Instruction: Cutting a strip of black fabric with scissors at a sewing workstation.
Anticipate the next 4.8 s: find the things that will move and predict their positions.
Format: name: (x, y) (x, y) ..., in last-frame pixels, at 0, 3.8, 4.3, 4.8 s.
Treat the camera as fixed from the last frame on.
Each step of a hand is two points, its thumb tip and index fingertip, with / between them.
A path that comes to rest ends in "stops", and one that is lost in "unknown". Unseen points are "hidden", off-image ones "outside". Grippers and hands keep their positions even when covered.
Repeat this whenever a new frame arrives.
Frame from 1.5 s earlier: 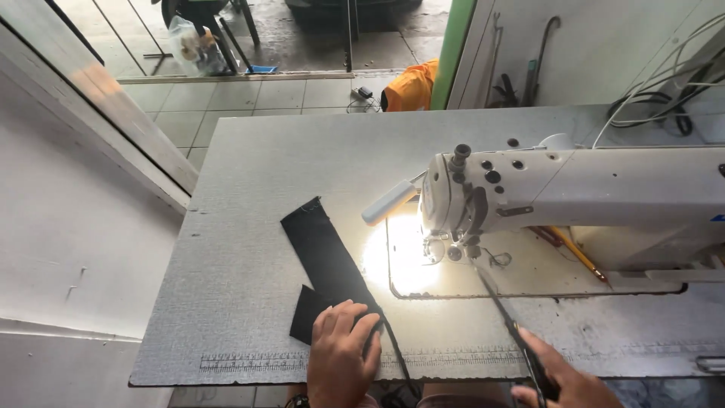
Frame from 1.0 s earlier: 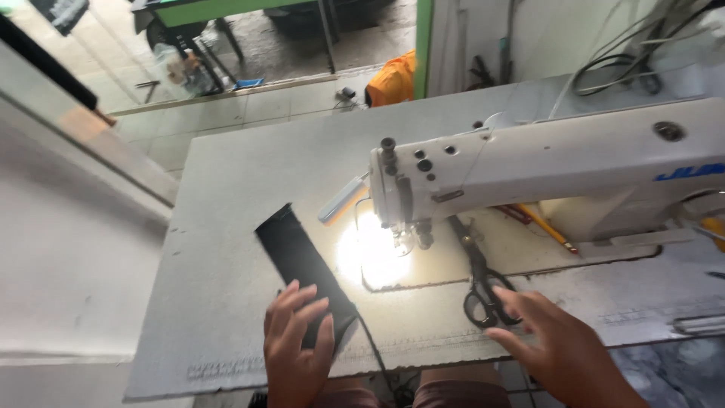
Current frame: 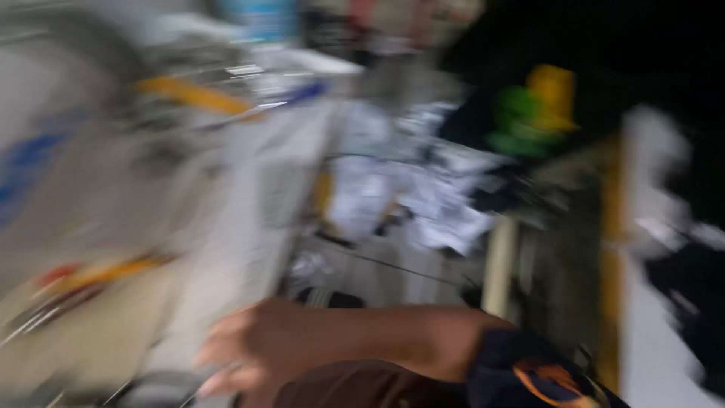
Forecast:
right hand: (240, 334)/(258, 326) outside unknown

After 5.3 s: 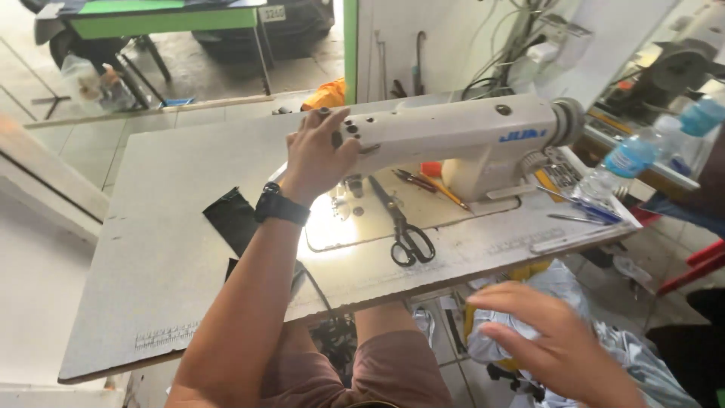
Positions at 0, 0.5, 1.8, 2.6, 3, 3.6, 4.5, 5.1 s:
large black tailor's scissors: (399, 221) (409, 228) hidden (405, 353) (401, 356) (395, 351) (373, 333) (378, 337)
black fabric strip: (247, 236) (253, 237) (256, 244) (259, 261) (260, 264) (261, 264) (273, 267) (276, 270)
left hand: (352, 141)/(350, 110) (280, 277)/(271, 258) (303, 294)/(279, 260) (307, 311)/(286, 285) (307, 316)/(288, 289) (307, 318)/(289, 290) (317, 328)/(302, 297) (293, 295)/(282, 276)
right hand: (487, 325)/(468, 304) (408, 261)/(412, 240) unknown

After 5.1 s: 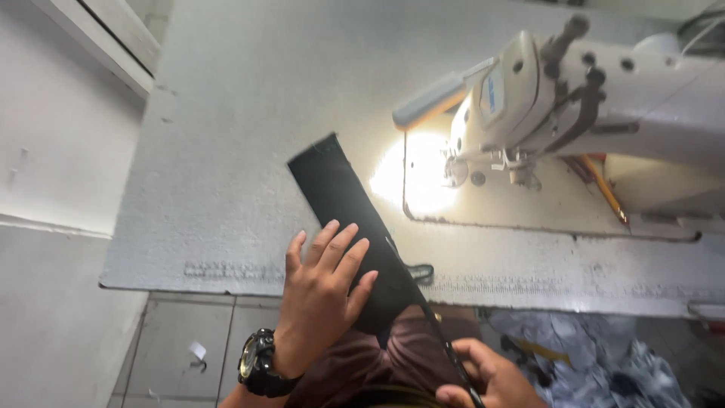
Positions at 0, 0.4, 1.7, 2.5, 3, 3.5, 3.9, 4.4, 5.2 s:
large black tailor's scissors: (431, 315) (434, 320) hidden (430, 318) (429, 315) (422, 302) (423, 303) (424, 312) (413, 300)
black fabric strip: (365, 240) (370, 252) (373, 253) (371, 251) (374, 252) (371, 255) (374, 259) stops
left hand: (375, 275)/(366, 245) (379, 280)/(364, 238) (379, 278)/(364, 233) (381, 279)/(364, 236) (382, 282)/(365, 240) (383, 290)/(370, 245) (375, 275)/(365, 229) (378, 283)/(357, 231) (379, 298)/(359, 249)

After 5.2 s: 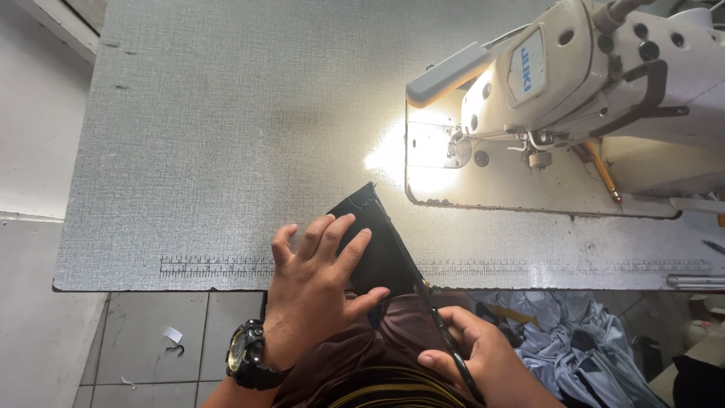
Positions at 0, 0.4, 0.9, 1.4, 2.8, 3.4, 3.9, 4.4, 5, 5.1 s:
large black tailor's scissors: (426, 291) (423, 292) (418, 291) (426, 288) (581, 268) stops
black fabric strip: (379, 252) (379, 257) (378, 256) (373, 258) outside outside outside outside (318, 404) outside
left hand: (387, 288)/(365, 237) (386, 294)/(366, 244) (385, 298)/(367, 252) (376, 279)/(364, 259) outside outside/(434, 390) outside/(449, 393) outside outside outside
right hand: (419, 351)/(414, 323) (416, 352)/(415, 330) (407, 350)/(408, 325) (417, 341)/(417, 323) outside outside/(460, 391) outside/(485, 357) (537, 334)/(523, 307) (393, 406)/(384, 402) (391, 396)/(388, 397)

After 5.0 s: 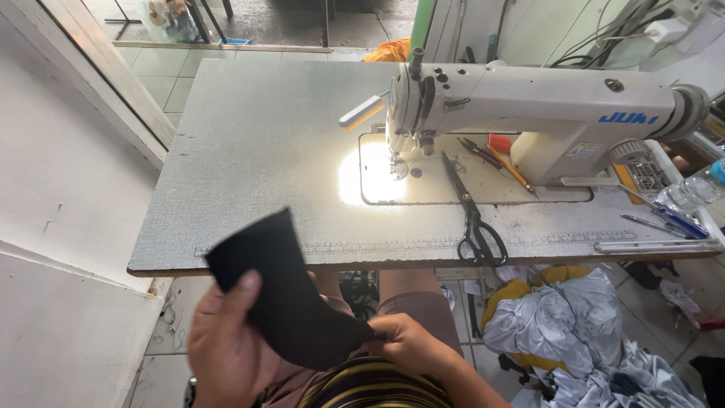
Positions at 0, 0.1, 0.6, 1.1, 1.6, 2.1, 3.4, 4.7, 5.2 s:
black fabric strip: (289, 300) (263, 301) (287, 295) (368, 332) (375, 334) (374, 329) (380, 330) stops
left hand: (251, 277)/(267, 253) (211, 271)/(226, 241) (217, 297)/(207, 259) (362, 328)/(374, 320) (359, 338)/(384, 324) (365, 323)/(378, 320) (365, 327)/(373, 335) (362, 327)/(363, 345) (358, 327)/(345, 359)
right hand: (361, 348)/(355, 345) (362, 344)/(360, 347) (387, 333)/(382, 320) (378, 343)/(375, 336) (384, 323)/(393, 329) (394, 324)/(391, 323) (401, 321)/(404, 323) (402, 318)/(405, 331) (400, 321)/(389, 325)

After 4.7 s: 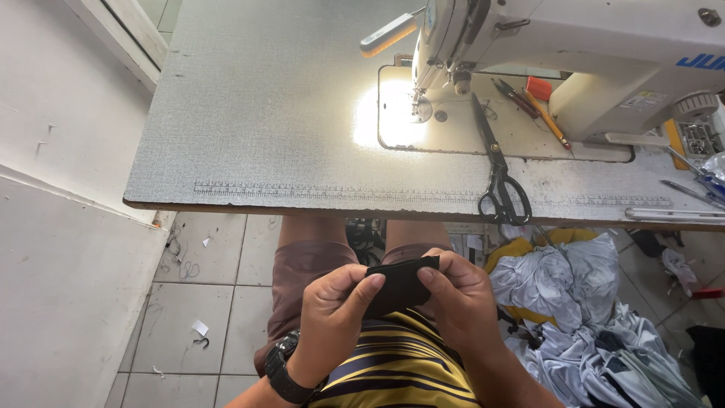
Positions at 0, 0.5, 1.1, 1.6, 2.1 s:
left hand: (378, 277)/(378, 294) (375, 276)/(359, 307) (382, 283)/(378, 293) (380, 277)/(378, 285) (376, 278)/(377, 284)
right hand: (423, 271)/(424, 284) (420, 273)/(406, 277) (427, 271)/(421, 280) (432, 270)/(424, 273) (431, 271)/(425, 264)

